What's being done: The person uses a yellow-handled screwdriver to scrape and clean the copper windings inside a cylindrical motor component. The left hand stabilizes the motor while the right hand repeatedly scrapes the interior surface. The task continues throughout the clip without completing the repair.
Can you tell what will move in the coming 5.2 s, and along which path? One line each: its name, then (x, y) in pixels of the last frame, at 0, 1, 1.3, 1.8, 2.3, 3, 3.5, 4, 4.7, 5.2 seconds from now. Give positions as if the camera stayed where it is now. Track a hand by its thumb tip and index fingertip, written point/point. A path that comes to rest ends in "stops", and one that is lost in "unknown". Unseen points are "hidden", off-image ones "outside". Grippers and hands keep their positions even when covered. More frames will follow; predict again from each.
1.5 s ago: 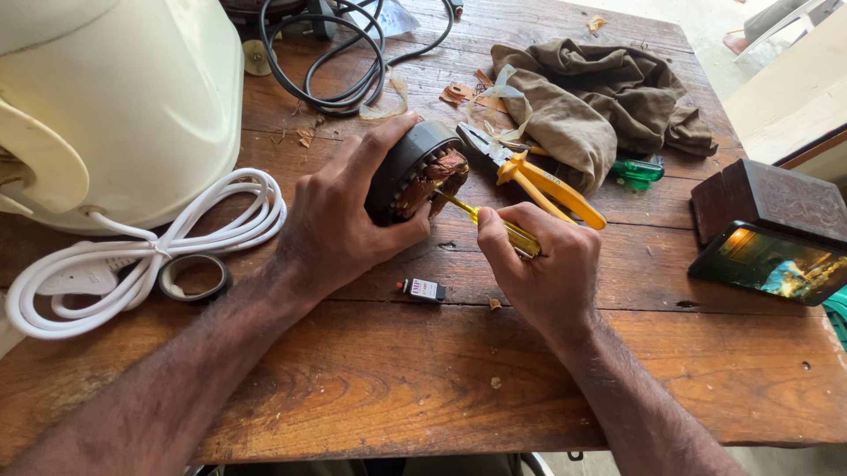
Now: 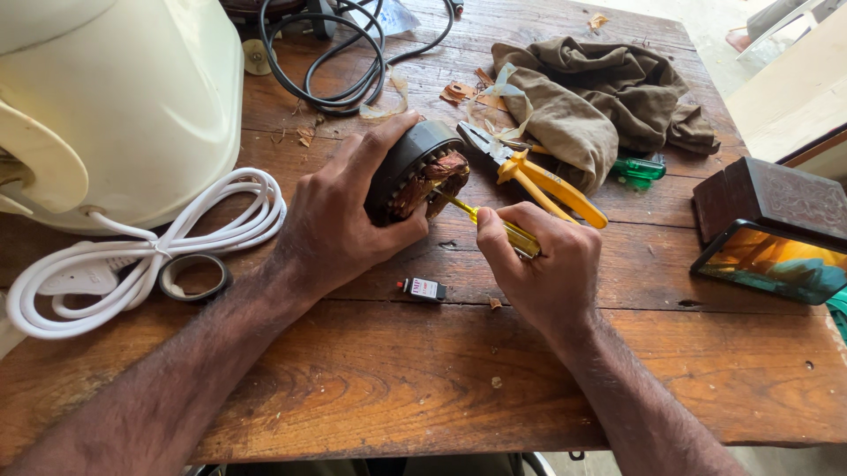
left hand: (424, 205)/(411, 112) (421, 211)/(415, 114) (437, 236)/(410, 119) (430, 222)/(401, 113) (437, 208)/(410, 120) (447, 210)/(412, 126) (442, 212)/(408, 126) (442, 211)/(405, 126) (437, 217)/(398, 137) (436, 212)/(396, 133)
right hand: (483, 212)/(489, 220) (486, 208)/(492, 210) (484, 209)/(496, 216) (476, 217)/(488, 228) (496, 201)/(478, 234) (462, 227)/(476, 208) (467, 221)/(477, 211) (464, 219)/(471, 206) (473, 215)/(463, 216) (476, 214)/(465, 216)

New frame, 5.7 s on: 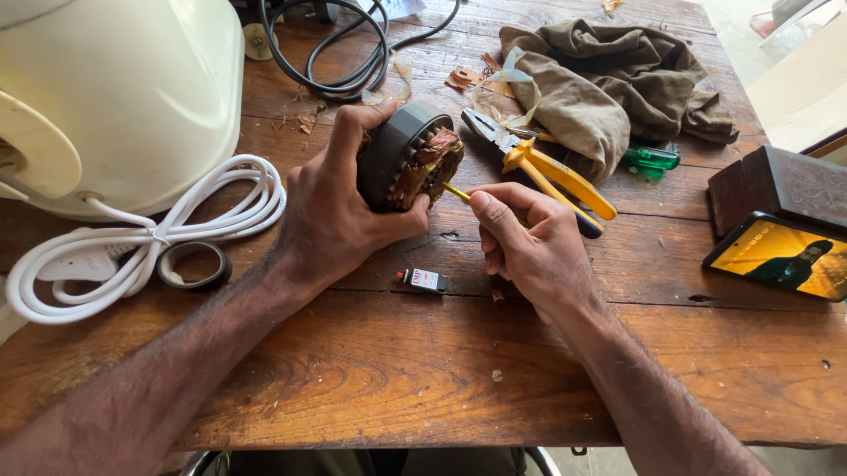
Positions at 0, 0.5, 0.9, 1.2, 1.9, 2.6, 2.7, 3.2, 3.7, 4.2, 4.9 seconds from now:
left hand: (432, 198)/(389, 117) (429, 200)/(388, 115) (425, 186)/(383, 116) (425, 206)/(383, 112) (434, 201)/(402, 118) (435, 197)/(397, 121) (431, 201)/(393, 123) (428, 200)/(389, 122) (428, 201)/(391, 117) (430, 198)/(414, 106) (435, 202)/(418, 101)
right hand: (478, 200)/(465, 203) (478, 200)/(465, 203) (465, 200)/(468, 191) (451, 207)/(459, 192) (477, 203)/(468, 200) (482, 202)/(468, 200) (482, 202)/(466, 201) (481, 203)/(465, 202) (480, 202)/(465, 202) (478, 206)/(483, 192) (484, 207)/(486, 197)

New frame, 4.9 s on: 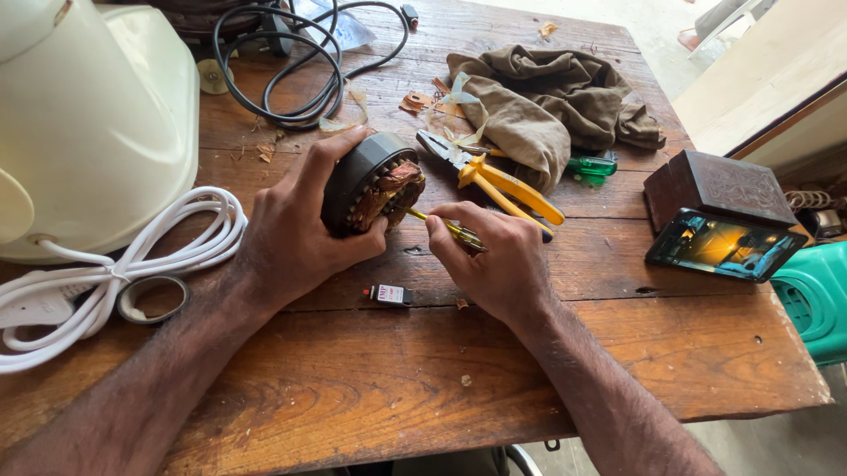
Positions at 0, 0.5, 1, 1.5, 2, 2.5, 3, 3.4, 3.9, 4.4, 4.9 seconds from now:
left hand: (387, 221)/(361, 133) (385, 222)/(359, 132) (382, 221)/(359, 130) (380, 221)/(362, 131) (388, 209)/(388, 139) (394, 223)/(387, 153) stops

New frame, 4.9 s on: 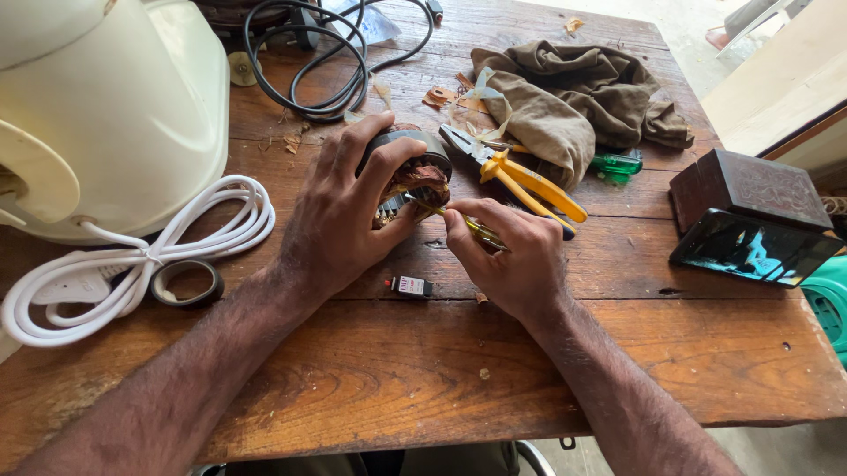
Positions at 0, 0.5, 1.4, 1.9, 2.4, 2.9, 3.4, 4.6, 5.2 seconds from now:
cylindrical motor stator with copper windings: (405, 176) (403, 176) (404, 176) (403, 176) (405, 177) (400, 180) (392, 182) (394, 185) (384, 179)
left hand: (417, 210)/(415, 141) (415, 213)/(414, 142) (420, 213)/(414, 142) (418, 213)/(412, 142) (415, 213)/(414, 145) (411, 228)/(409, 146) (422, 234)/(407, 145) (415, 226)/(402, 128) (402, 216)/(386, 124)
right hand: (448, 215)/(450, 206) (448, 217)/(450, 207) (447, 217)/(449, 207) (446, 217)/(448, 207) (452, 217)/(454, 206) (449, 215)/(454, 203) (446, 222)/(455, 210) (438, 229)/(446, 224) (436, 227)/(440, 222)

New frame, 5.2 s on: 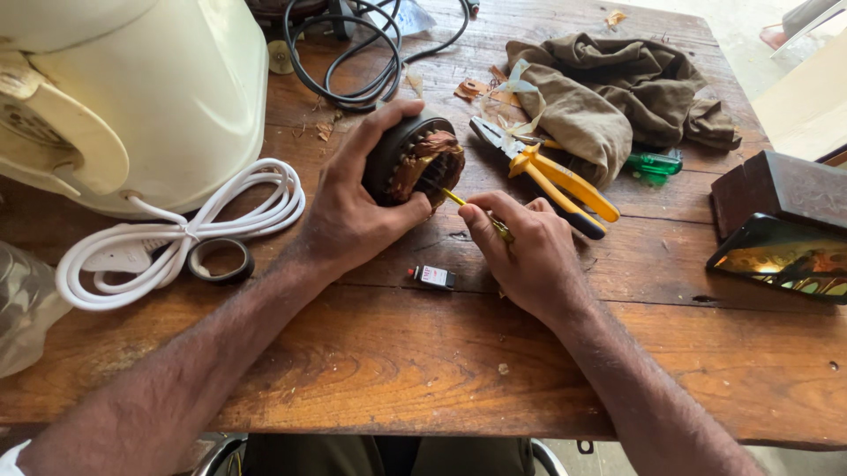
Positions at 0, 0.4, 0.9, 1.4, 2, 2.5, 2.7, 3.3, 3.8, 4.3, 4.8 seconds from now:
cylindrical motor stator with copper windings: (414, 163) (411, 158) (408, 170) (420, 160) (433, 163) (433, 163) (432, 160) (426, 164) (417, 167) stops
yellow-handled screwdriver: (474, 209) (477, 202) (544, 151) (558, 221) (477, 252) (406, 278) (508, 162) (469, 207) (463, 217) stops
left hand: (431, 201)/(419, 107) (422, 196)/(407, 100) (417, 202)/(419, 116) (434, 196)/(435, 111) (449, 199)/(449, 116) (437, 198)/(448, 116) (439, 196)/(447, 111) (431, 201)/(438, 118) (421, 208)/(429, 122) (425, 208)/(434, 118) (431, 213)/(436, 119)
right hand: (464, 214)/(467, 210) (467, 203)/(475, 198) (544, 163)/(548, 159) (546, 230)/(562, 217) (394, 363)/(402, 350) (419, 284)/(424, 289) (492, 154)/(502, 141) (434, 204)/(462, 114) (426, 211)/(451, 110) (434, 211)/(465, 124) (431, 208)/(467, 124)

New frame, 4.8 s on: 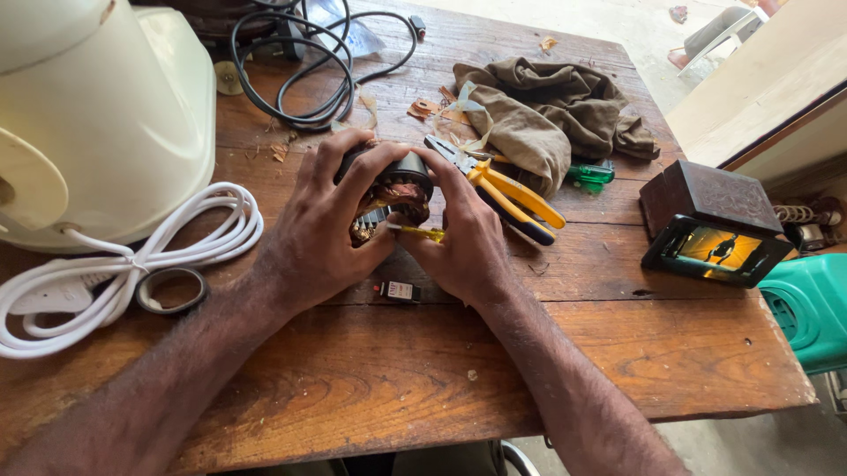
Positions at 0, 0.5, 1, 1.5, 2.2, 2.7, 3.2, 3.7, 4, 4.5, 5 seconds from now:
cylindrical motor stator with copper windings: (386, 193) (385, 189) (385, 190) (384, 190) (385, 190) (386, 189) (386, 189) (386, 191) (382, 188) (363, 186) (372, 187)
yellow-handled screwdriver: (434, 235) (442, 230) (440, 229) (439, 230) (439, 230) (439, 230) (439, 230) (441, 229) stops
left hand: (398, 231)/(400, 145) (404, 221)/(397, 144) (403, 220)/(397, 145) (401, 227)/(394, 145) (405, 220)/(393, 145) (407, 221)/(396, 142) (408, 220)/(396, 140) (400, 220)/(391, 139) (400, 215)/(383, 135) (386, 233)/(364, 130) (400, 228)/(372, 134)
right hand: (397, 226)/(427, 146) (406, 222)/(420, 141) (402, 223)/(419, 143) (402, 221)/(417, 143) (402, 224)/(418, 144) (404, 221)/(418, 143) (404, 218)/(418, 142) (402, 225)/(419, 140) (405, 208)/(428, 147) (421, 215)/(421, 201) (421, 222)/(431, 214)

